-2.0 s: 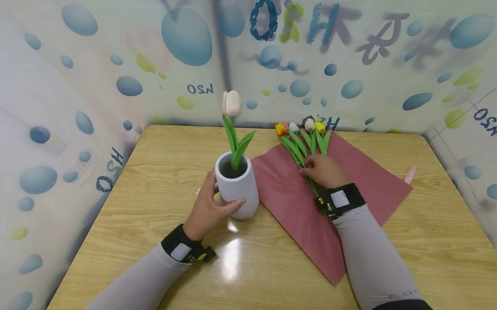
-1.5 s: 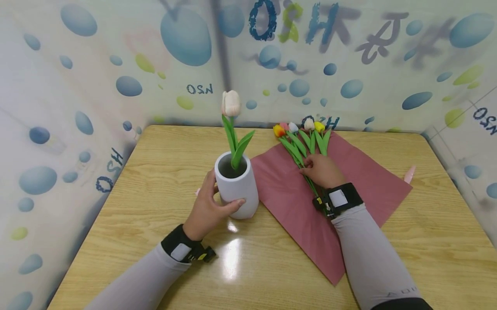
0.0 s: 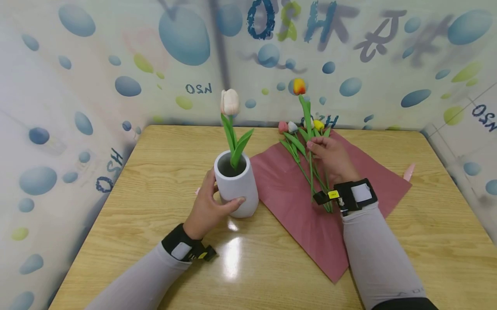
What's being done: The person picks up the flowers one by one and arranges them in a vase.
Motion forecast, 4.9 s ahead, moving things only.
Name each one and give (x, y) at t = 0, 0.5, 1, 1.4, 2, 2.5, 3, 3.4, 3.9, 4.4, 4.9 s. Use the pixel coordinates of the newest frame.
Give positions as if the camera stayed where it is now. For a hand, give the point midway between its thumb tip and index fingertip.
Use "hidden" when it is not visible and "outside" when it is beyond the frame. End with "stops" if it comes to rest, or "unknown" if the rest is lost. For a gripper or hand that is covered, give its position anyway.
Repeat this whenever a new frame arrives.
orange-red tulip: (309, 134) (320, 124) (325, 121) (327, 118) (326, 110) (309, 106) (286, 112) (271, 118) (258, 125) (237, 138) (225, 156)
right hand: (304, 142) (310, 136) (316, 131) (317, 126) (308, 120) (283, 124) (263, 136) (250, 143) (243, 148) (235, 158) (232, 160)

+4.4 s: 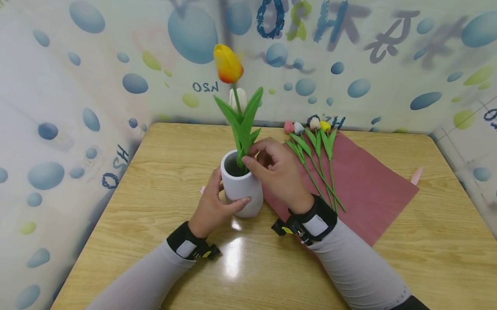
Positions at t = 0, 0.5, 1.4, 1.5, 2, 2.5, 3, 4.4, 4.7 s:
orange-red tulip: (244, 138) (232, 155) stops
right hand: (242, 158) (240, 160) (266, 152) (278, 145) (319, 127) (327, 133) (328, 152) (325, 167) (327, 166)

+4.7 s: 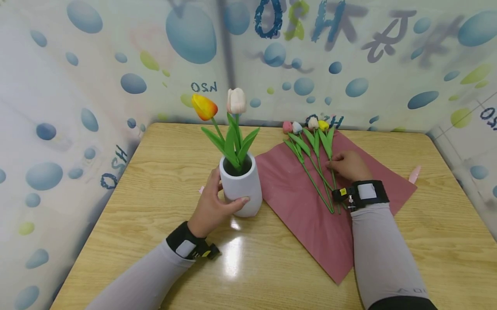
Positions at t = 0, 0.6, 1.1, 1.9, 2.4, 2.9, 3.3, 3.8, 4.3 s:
yellow tulip: (330, 158) (337, 151) (344, 139) (355, 125) (364, 121) (370, 114) (365, 113) (356, 116) (327, 130)
right hand: (325, 165) (331, 157) (336, 145) (343, 135) (352, 130) (357, 122) (349, 119) (335, 121) (303, 133)

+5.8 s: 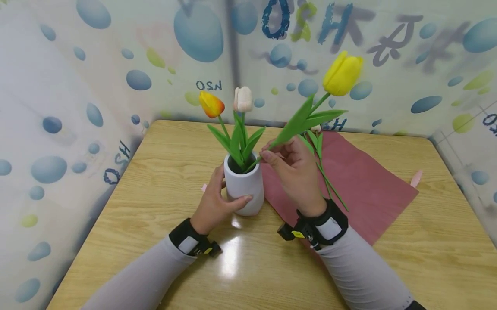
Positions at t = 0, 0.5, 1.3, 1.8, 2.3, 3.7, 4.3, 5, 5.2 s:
yellow tulip: (284, 137) (270, 132) (255, 139) (248, 152) (248, 155) stops
right hand: (262, 150) (254, 147) (249, 154) (249, 159) (254, 158) (325, 137) (321, 149) (313, 162) (311, 163)

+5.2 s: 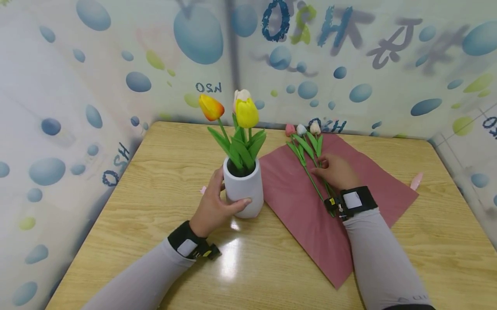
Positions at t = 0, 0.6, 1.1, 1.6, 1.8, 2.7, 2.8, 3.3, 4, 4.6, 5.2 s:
pale blue tulip: (314, 156) (313, 157) (314, 157) (318, 157) (319, 152) (344, 129) (348, 126) (357, 124) (364, 117) (360, 115) (341, 120)
right hand: (311, 165) (311, 167) (313, 167) (318, 164) (320, 160) (334, 145) (336, 143) (342, 138) (349, 126) (339, 126) (310, 133)

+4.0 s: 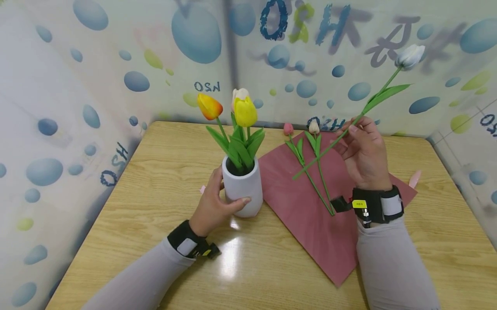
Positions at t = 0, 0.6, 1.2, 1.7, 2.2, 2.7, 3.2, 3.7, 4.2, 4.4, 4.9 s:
pale blue tulip: (362, 115) (358, 114) (339, 119) (312, 125) (296, 127) (277, 128) (262, 132) (252, 154) (253, 159) stops
right hand: (347, 124) (337, 124) (308, 132) (285, 140) (274, 144) (259, 150) (252, 152) (250, 150) (258, 154) (271, 154) (310, 136)

